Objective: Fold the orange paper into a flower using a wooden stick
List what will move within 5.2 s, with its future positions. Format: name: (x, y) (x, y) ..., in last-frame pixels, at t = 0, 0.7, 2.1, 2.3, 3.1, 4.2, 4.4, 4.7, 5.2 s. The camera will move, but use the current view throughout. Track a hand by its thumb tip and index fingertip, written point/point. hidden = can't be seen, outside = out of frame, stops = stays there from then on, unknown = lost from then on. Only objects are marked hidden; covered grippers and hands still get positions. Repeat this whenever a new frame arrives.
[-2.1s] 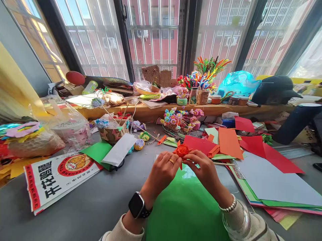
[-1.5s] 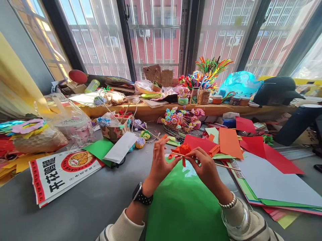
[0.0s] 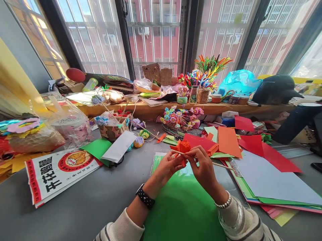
orange paper flower: (182, 149) (181, 151) (180, 155) (180, 155) (180, 154) (179, 154) stops
thin wooden stick: (204, 160) (203, 160) (203, 162) (204, 163) (204, 164) (204, 165) (203, 164) (204, 163) (214, 160)
left hand: (184, 156)/(182, 153) (185, 161)/(178, 141) (184, 164)/(184, 162) (186, 166)/(186, 164) (185, 165)/(186, 158) (185, 165)/(186, 164) (184, 165)/(185, 162) (183, 163)/(183, 159) (180, 159)/(181, 154)
right hand: (188, 155)/(186, 156) (189, 156)/(187, 157) (185, 158)/(184, 159) (185, 159)/(184, 161) (186, 159)/(185, 159) (185, 159)/(184, 160) (185, 160)/(183, 160) (185, 159)/(183, 158) (196, 150)/(194, 149)

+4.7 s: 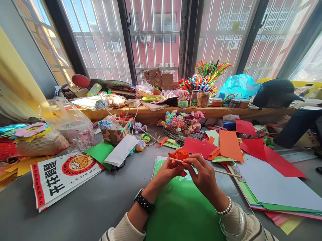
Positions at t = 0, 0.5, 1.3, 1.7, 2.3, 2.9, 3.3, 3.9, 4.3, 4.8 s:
orange paper flower: (180, 157) (179, 157) (175, 155) (176, 156) (179, 155) (181, 154) (180, 152) (179, 155) (182, 160) (190, 174)
thin wooden stick: (205, 167) (215, 164) (214, 166) (210, 168) (206, 164) (204, 164) (202, 165) (201, 165) (199, 165) (201, 162)
left hand: (184, 166)/(185, 163) (181, 162)/(182, 158) (170, 155)/(181, 156) (172, 152)/(183, 159) (177, 155)/(184, 167) (186, 165)/(185, 160) (188, 167)/(186, 161) (182, 164)/(185, 161) (182, 165)/(184, 161) (187, 170)/(186, 166)
right hand: (186, 163)/(184, 162) (197, 154)/(195, 153) (196, 157)/(193, 152) (191, 160)/(189, 157) (193, 157)/(193, 162) (193, 157)/(194, 162) (192, 160)/(191, 164) (190, 160)/(192, 167) (185, 164)/(184, 162) (187, 165)/(190, 166)

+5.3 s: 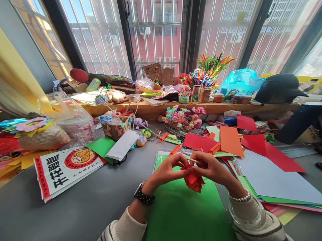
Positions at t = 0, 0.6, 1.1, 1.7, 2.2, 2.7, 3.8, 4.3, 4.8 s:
orange paper flower: (193, 177) (191, 178) (191, 179) (191, 182) (191, 180) (190, 177) (189, 159) stops
thin wooden stick: (198, 162) (195, 164) (194, 164) (194, 165) (194, 163) (195, 162) (207, 166) stops
left hand: (192, 172)/(190, 168) (189, 170)/(186, 166) (188, 172)/(186, 167) (188, 174)/(186, 170) (186, 173)/(184, 168) (188, 169)/(185, 161) (182, 161)/(186, 160) (183, 161)/(187, 159) (183, 161)/(186, 157)
right hand: (188, 168)/(193, 168) (188, 168)/(192, 167) (188, 170)/(192, 168) (190, 173)/(192, 171) (189, 171)/(192, 170) (187, 168)/(188, 166) (194, 166)/(187, 164) stops

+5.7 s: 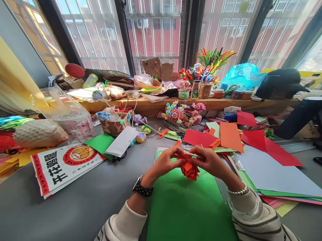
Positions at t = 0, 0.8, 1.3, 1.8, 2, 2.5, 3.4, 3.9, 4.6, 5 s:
orange paper flower: (190, 168) (189, 170) (189, 169) (187, 168) (187, 170) (187, 164) (187, 161) (189, 159) (186, 161) (184, 165)
thin wooden stick: (199, 157) (195, 157) (195, 156) (195, 156) (194, 156) (197, 154) (199, 154) (203, 152) (205, 154) (205, 156)
left hand: (187, 161)/(185, 157) (186, 161)/(184, 159) (184, 160)/(186, 160) (182, 157)/(184, 157) (183, 160)/(184, 159) (183, 155)/(184, 156) (181, 154)/(183, 153) (186, 160)/(184, 148) (187, 164)/(185, 148) (183, 154)/(184, 156)
right hand: (188, 159)/(189, 158) (187, 160)/(188, 160) (187, 160)/(188, 161) (187, 159)/(185, 158) (187, 162)/(186, 161) (187, 156)/(189, 161) (189, 153)/(186, 154) (191, 151)/(189, 153) (189, 155)/(184, 153) (187, 157)/(182, 156)

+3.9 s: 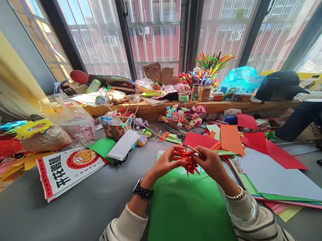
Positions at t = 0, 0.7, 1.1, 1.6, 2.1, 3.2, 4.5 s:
orange paper flower: (189, 162) (186, 164) (184, 168) (183, 169) (181, 168) (179, 167) (176, 175)
thin wooden stick: (203, 155) (205, 157) (204, 159) (207, 161) (205, 160) (202, 168) (206, 165)
left hand: (187, 163)/(185, 151) (188, 167)/(185, 151) (183, 158)/(184, 159) (182, 157)/(180, 160) (180, 157)/(179, 157) (178, 155)/(177, 157) (184, 169)/(181, 170)
right hand: (191, 155)/(189, 156) (189, 158)/(184, 156) (187, 160)/(182, 159) (189, 162)/(185, 163) (187, 163)/(182, 162) (186, 167)/(181, 164) (185, 175)/(179, 165)

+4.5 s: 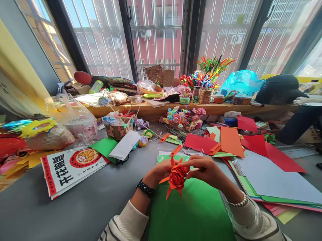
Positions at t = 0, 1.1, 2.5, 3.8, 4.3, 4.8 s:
orange paper flower: (177, 175) (182, 151) (185, 152) (182, 149) stops
thin wooden stick: (206, 166) (208, 162) (203, 156) stops
left hand: (185, 169)/(182, 171) (191, 165)/(187, 148) (188, 157)/(180, 145) (185, 155)/(180, 146) (187, 157)/(178, 146) (184, 154)/(177, 147)
right hand: (185, 176)/(180, 166) (190, 157)/(192, 161) (190, 150)/(190, 153) (187, 149)/(187, 152) (193, 151)/(187, 155) (189, 152)/(185, 154)

